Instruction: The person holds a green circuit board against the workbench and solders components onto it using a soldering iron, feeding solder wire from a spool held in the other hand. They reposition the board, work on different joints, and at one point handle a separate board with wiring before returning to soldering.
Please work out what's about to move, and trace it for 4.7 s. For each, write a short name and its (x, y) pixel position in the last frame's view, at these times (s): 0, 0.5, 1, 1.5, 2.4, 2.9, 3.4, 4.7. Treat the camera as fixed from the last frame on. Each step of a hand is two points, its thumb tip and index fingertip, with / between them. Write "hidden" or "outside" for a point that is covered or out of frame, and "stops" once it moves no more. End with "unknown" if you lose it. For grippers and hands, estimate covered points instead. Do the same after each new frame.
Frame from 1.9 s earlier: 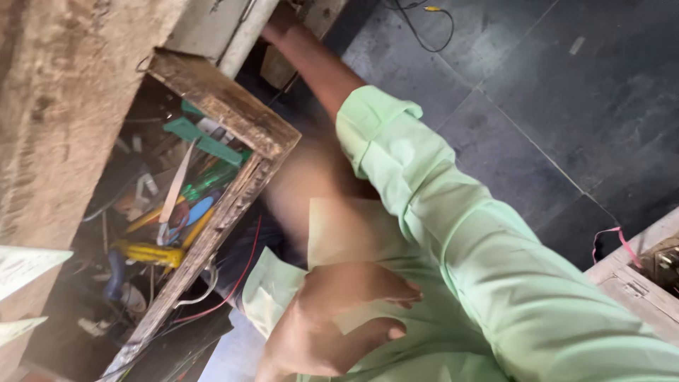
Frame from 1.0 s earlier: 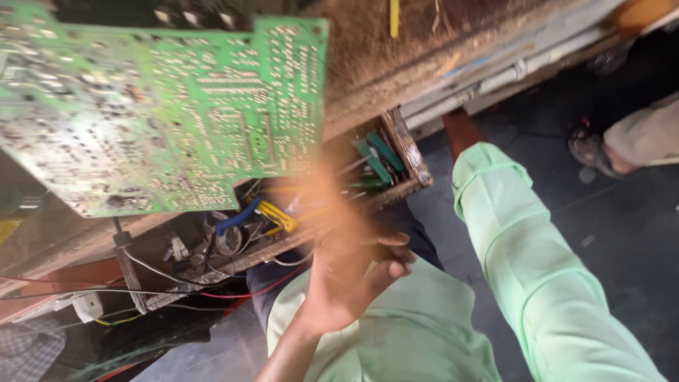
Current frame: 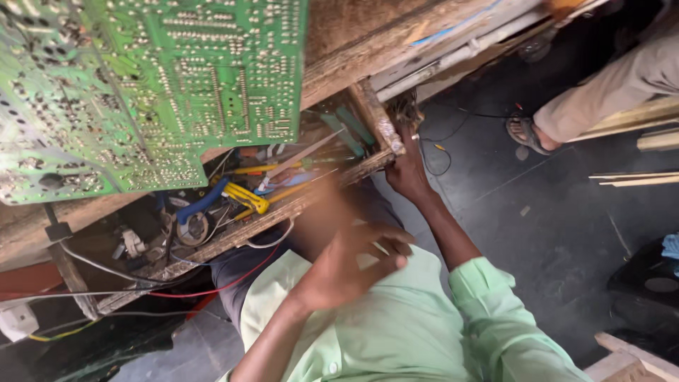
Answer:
brown and green circuit board with wiring: (404, 119) (417, 180) (427, 216) (472, 225) (575, 247) (566, 242) (545, 278) (535, 295)
left hand: (399, 264)/(403, 244) (366, 219)/(362, 204) (375, 228)/(370, 208) (403, 248)/(411, 209) (470, 231)/(492, 176) (477, 203)/(489, 150) (457, 233)/(468, 182) (447, 244)/(454, 197)
right hand: (384, 159)/(382, 130) (428, 210)/(431, 202) (451, 261)/(444, 252) (581, 212)/(551, 167) outside outside outside outside

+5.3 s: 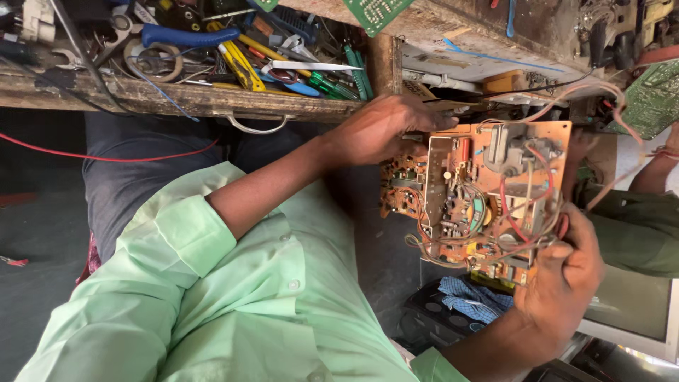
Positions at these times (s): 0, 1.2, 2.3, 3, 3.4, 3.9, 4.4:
brown and green circuit board with wiring: (477, 197) (411, 202) (338, 168) (300, 168) (301, 172) (301, 174) (322, 173)
black-handled soldering iron: (603, 38) (603, 38) (603, 38) (603, 38) (626, 36) (630, 36) hidden
left hand: (418, 153)/(443, 126) (381, 208)/(373, 164) (269, 166)/(271, 151) (263, 169)/(269, 160) (263, 167)/(272, 161) (264, 164)/(275, 159) (277, 146)/(294, 140)
right hand: (561, 247)/(551, 210) (446, 241)/(458, 211) (314, 285)/(311, 241) (568, 80)/(564, 61) (626, 36)/(637, 34) (639, 29)/(630, 32) unknown

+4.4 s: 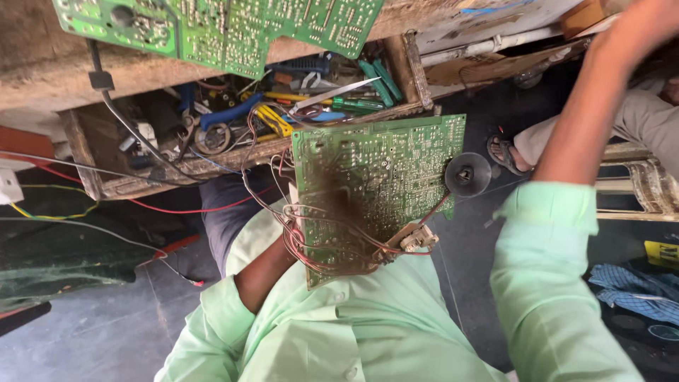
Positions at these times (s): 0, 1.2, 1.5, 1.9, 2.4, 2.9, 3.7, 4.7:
black-handled soldering iron: hidden (475, 205) (472, 209) (469, 233) (467, 213) (463, 213) (465, 222) (471, 215)
left hand: (324, 178)/(342, 167) (315, 147)/(363, 142) (314, 150)/(364, 146) (321, 154)/(367, 149) (330, 156)/(366, 148) (343, 162)/(370, 148) (339, 168)/(362, 149) unknown

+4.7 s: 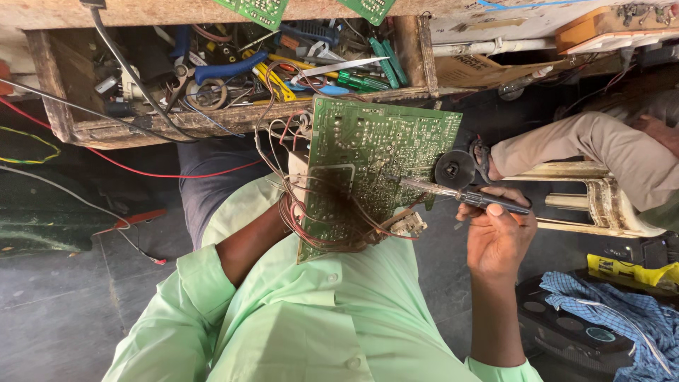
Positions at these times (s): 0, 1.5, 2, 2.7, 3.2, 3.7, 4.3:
black-handled soldering iron: (469, 196) (455, 191) (467, 182) (463, 188) (471, 190) (579, 49) outside
right hand: (495, 208)/(491, 191) (484, 194)/(468, 189) (499, 186)/(486, 180) (493, 193)/(482, 182) (503, 192)/(489, 185) (595, 81)/(587, 71) outside

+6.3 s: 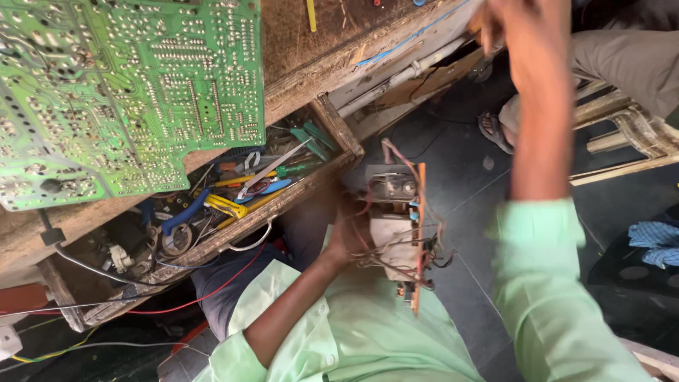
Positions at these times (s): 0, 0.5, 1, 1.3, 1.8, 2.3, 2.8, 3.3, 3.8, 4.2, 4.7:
brown and green circuit board with wiring: (405, 231) (449, 195) (399, 192) (379, 180) (334, 190) hidden hidden hidden hidden hidden hidden
small electronic component: hidden hidden (407, 175) (402, 177) (353, 205) (257, 209) (226, 205) (229, 209) (226, 212) stops
left hand: (385, 223)/(386, 195) (426, 187)/(422, 170) (389, 191)/(393, 185) (381, 192)/(385, 185) (355, 215)/(349, 200) (246, 223)/(242, 217) (214, 221)/(212, 215) (215, 219)/(220, 210) (217, 215)/(234, 206) (219, 217)/(233, 208) (220, 220)/(231, 213)
right hand: (506, 8)/(482, 28) (457, 217)/(481, 190) (402, 186)/(408, 187) (387, 192)/(389, 192) (365, 207)/(363, 197) (274, 210)/(277, 205) (240, 201)/(234, 187) (239, 201)/(230, 197) (218, 206)/(216, 200) (218, 210)/(212, 205) (228, 214)/(222, 200)

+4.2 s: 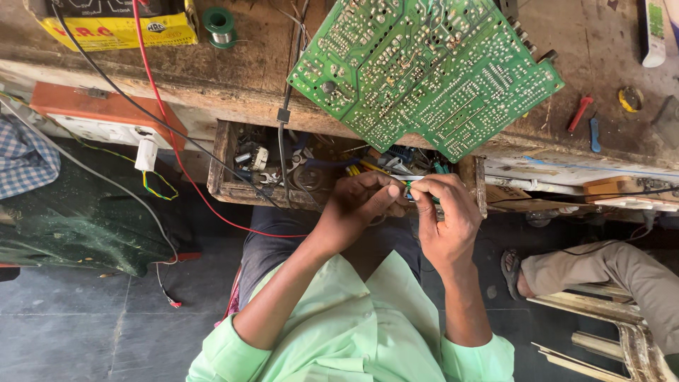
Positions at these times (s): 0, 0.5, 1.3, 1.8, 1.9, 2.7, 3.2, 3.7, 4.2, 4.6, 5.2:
small round yellow flux tin: (630, 99) (630, 99) (630, 99) (642, 94) (664, 86) (443, 186) (441, 189) (441, 189) (441, 192) (439, 194) (576, 108)
small electronic component: (407, 192) (408, 192) (406, 185) (405, 181) (403, 178) (418, 184) (419, 187) (418, 187) (420, 195) (418, 197) hidden
left hand: (396, 192)/(400, 192) (399, 195)/(401, 196) (397, 193)/(398, 193) (399, 179)/(399, 181) (396, 176)/(397, 177) (410, 181)/(409, 183) (410, 187)/(410, 187) (410, 187)/(409, 189) (413, 196)/(411, 200) (412, 194)/(407, 202) (407, 178)/(406, 177)
right hand: (413, 188)/(418, 183) (417, 197)/(419, 183) (606, 136)/(613, 139) (638, 98)/(657, 93) (645, 98)/(674, 88) (429, 202)/(459, 168) (428, 205)/(456, 175) (428, 204)/(456, 175) (429, 205)/(456, 180) (429, 207)/(450, 185) (557, 107)/(588, 93)

